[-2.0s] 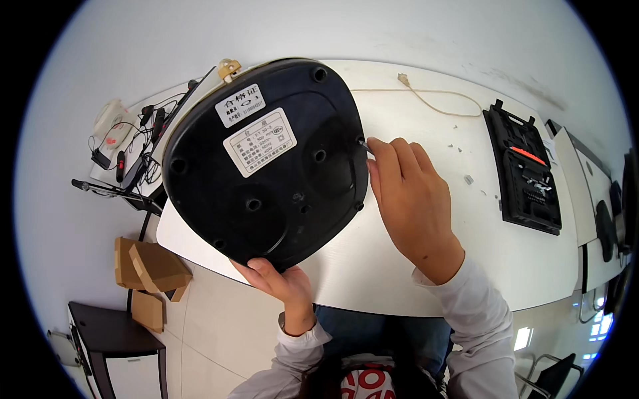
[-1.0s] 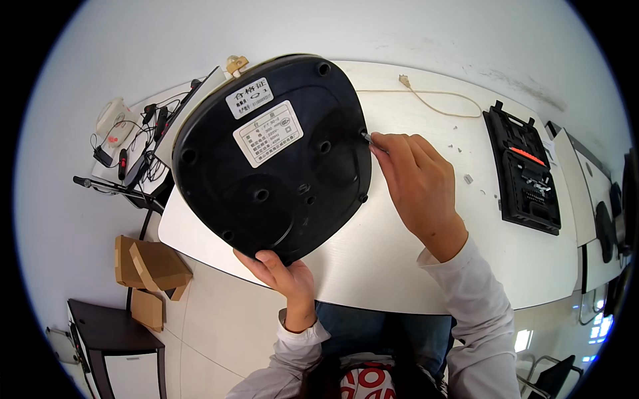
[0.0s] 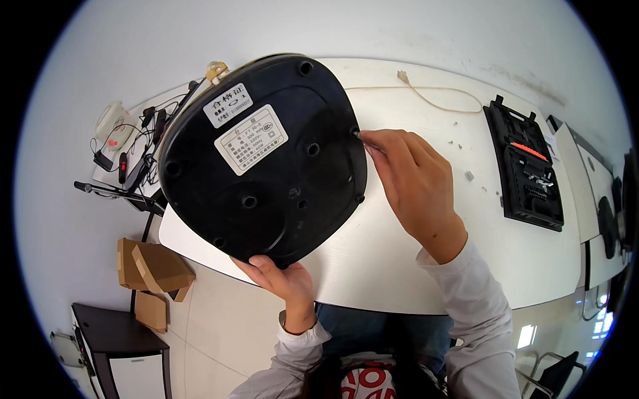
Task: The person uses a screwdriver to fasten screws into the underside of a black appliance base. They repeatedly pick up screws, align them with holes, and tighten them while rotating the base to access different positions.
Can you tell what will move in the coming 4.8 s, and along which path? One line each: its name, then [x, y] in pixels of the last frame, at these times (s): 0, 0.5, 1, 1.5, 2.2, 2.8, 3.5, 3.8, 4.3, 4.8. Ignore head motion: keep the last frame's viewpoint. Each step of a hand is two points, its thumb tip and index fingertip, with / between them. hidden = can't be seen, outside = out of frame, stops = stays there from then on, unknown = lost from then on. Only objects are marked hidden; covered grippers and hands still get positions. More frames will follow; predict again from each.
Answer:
table fan with black base: [263, 160] [254, 160] [241, 166] [241, 164] [238, 169] [243, 163] [265, 156] [271, 156] [285, 151] [292, 152]
metal screwdriver bit: [364, 141] [356, 129] [337, 137] [352, 139] [325, 130] [346, 130] [365, 130] [371, 131] [380, 131] [379, 132]
left hand: [246, 261]/[225, 229] [242, 264]/[226, 232] [234, 270]/[224, 233] [235, 270]/[224, 234] [231, 273]/[222, 235] [240, 271]/[226, 233] [252, 257]/[229, 225] [256, 254]/[236, 221] [267, 245]/[244, 216] [274, 243]/[257, 213]
right hand: [368, 148]/[374, 139] [350, 133]/[374, 142] [342, 149]/[355, 150] [332, 135]/[367, 154] [343, 149]/[343, 138] [337, 131]/[361, 142] [366, 140]/[376, 138] [365, 135]/[372, 134] [369, 127]/[389, 143] [381, 136]/[393, 141]

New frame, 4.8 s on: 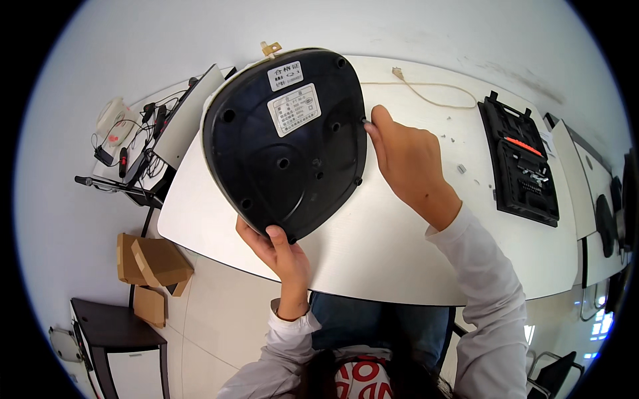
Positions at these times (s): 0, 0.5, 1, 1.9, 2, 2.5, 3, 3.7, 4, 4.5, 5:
table fan with black base: [285, 142] [320, 147] [325, 151] [327, 150] [328, 150] [328, 151] [331, 151] [327, 149] [327, 149] [306, 149] [255, 150]
metal screwdriver bit: [368, 123] [390, 147] [384, 147] [389, 145] [387, 145] [394, 149] [394, 149] [390, 147] [388, 147] [434, 142] [462, 140]
left hand: [266, 228]/[251, 201] [295, 218]/[266, 193] [295, 218]/[267, 191] [300, 217]/[270, 191] [301, 218]/[271, 192] [301, 218]/[273, 191] [305, 217]/[274, 190] [301, 217]/[270, 191] [300, 218]/[270, 191] [273, 233]/[253, 201] [240, 249]/[224, 216]
right hand: [370, 126]/[382, 132] [388, 137]/[390, 151] [391, 155]/[400, 157] [390, 155]/[404, 154] [389, 155]/[402, 156] [388, 151]/[398, 151] [389, 139]/[391, 156] [389, 144]/[398, 151] [392, 137]/[388, 161] [455, 139]/[454, 140] [455, 140]/[457, 138]

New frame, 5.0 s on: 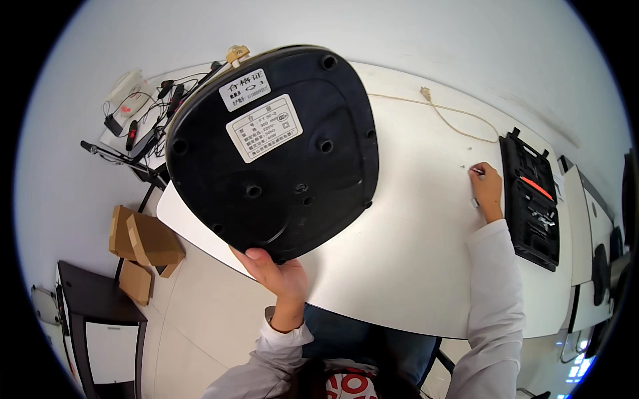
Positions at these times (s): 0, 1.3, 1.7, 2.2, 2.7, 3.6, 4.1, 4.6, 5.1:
table fan with black base: [274, 152] [249, 123] [252, 113] [219, 125] [209, 131] [250, 116] [251, 136] [246, 147] [245, 147]
metal screwdriver bit: [478, 172] [389, 162] [406, 152] [413, 155] [383, 164] [378, 175] [348, 191] [315, 201] [301, 196]
small silver screw: hidden [346, 156] [359, 153] [368, 158] [344, 167] [333, 184] [305, 180] hidden hidden
left hand: [244, 255]/[230, 215] [217, 229]/[218, 190] [214, 210]/[218, 176] [186, 230]/[193, 192] [174, 238]/[178, 200] [207, 215]/[210, 175] [228, 254]/[224, 214] [233, 268]/[232, 225] [224, 260]/[241, 214]
right hand: [471, 171]/[474, 169] [354, 166]/[368, 154] [370, 165]/[377, 151] [377, 173]/[383, 155] [354, 176]/[362, 165] [347, 189]/[353, 175] [315, 195]/[324, 184] [294, 203]/[299, 189] [300, 218]/[295, 197]

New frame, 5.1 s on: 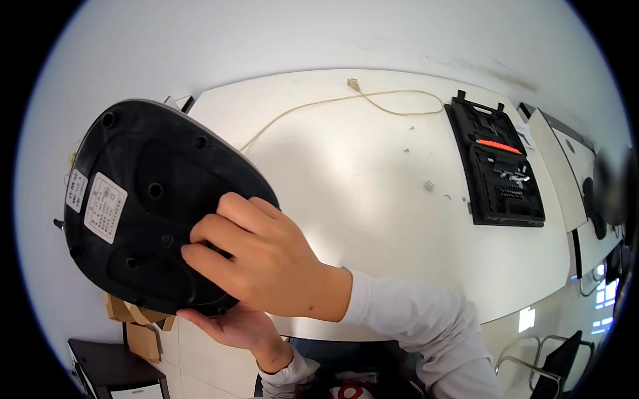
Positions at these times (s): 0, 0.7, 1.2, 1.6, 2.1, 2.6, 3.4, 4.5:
table fan with black base: [168, 204] [162, 201] [160, 205] [168, 203] [161, 198] [161, 199] [163, 200] [170, 191]
metal screwdriver bit: [207, 247] [191, 244] [200, 239] [244, 230] [219, 219] [216, 227] [212, 230] [222, 221]
small silver screw: hidden hidden hidden [218, 224] [204, 215] [202, 216] [204, 219] hidden
left hand: [177, 314]/[185, 267] [173, 307]/[191, 261] [178, 313]/[181, 271] [184, 311]/[174, 274] [167, 303]/[160, 264] [166, 303]/[161, 268] [168, 308]/[162, 268] [170, 293]/[164, 260]
right hand: [213, 268]/[200, 251] [199, 249]/[198, 243] [215, 258]/[203, 226] [252, 235]/[238, 224] [237, 221]/[216, 209] [232, 232]/[230, 222] [227, 235]/[224, 228] [235, 230]/[235, 223]

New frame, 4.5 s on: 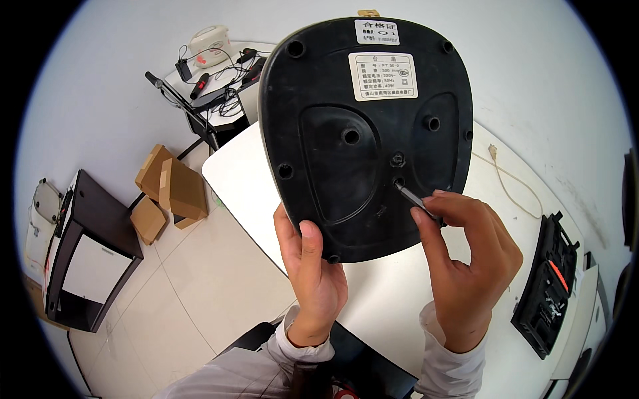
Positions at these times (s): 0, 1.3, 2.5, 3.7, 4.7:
table fan with black base: [366, 138] [353, 136] [325, 148] [364, 162] [382, 160]
metal screwdriver bit: [416, 200] [404, 206] [372, 216] [388, 220] hidden
left hand: [299, 221]/[299, 186] [276, 233]/[291, 192] [270, 251]/[284, 213] [305, 245]/[300, 207] [325, 233]/[316, 198]
right hand: [419, 214]/[433, 211] [413, 224]/[427, 221] [366, 244]/[382, 248] [376, 225]/[395, 227] [399, 216]/[415, 230]

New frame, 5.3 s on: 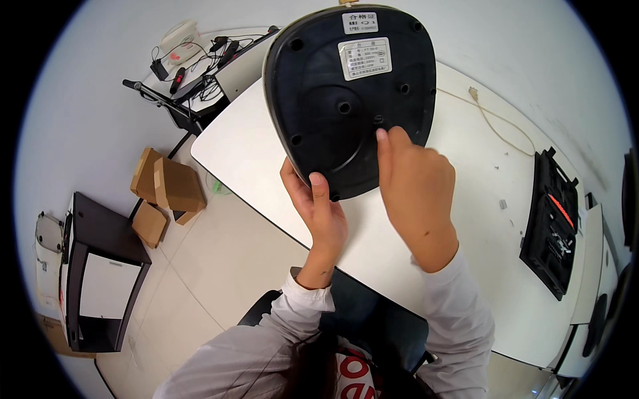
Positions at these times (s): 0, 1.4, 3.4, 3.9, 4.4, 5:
table fan with black base: [350, 100] [313, 75] [414, 110] [425, 123] [422, 127] [420, 125]
metal screwdriver bit: hidden hidden [435, 145] [445, 163] [430, 162] hidden
left hand: [311, 173]/[299, 145] [278, 157]/[307, 118] [387, 164]/[357, 137] [394, 170]/[367, 143] [384, 177]/[364, 151] [382, 175]/[361, 150]
right hand: [381, 140]/[393, 152] [299, 151]/[305, 149] [436, 151]/[447, 167] [442, 159]/[456, 165] [432, 159]/[431, 170] [425, 173]/[440, 178]

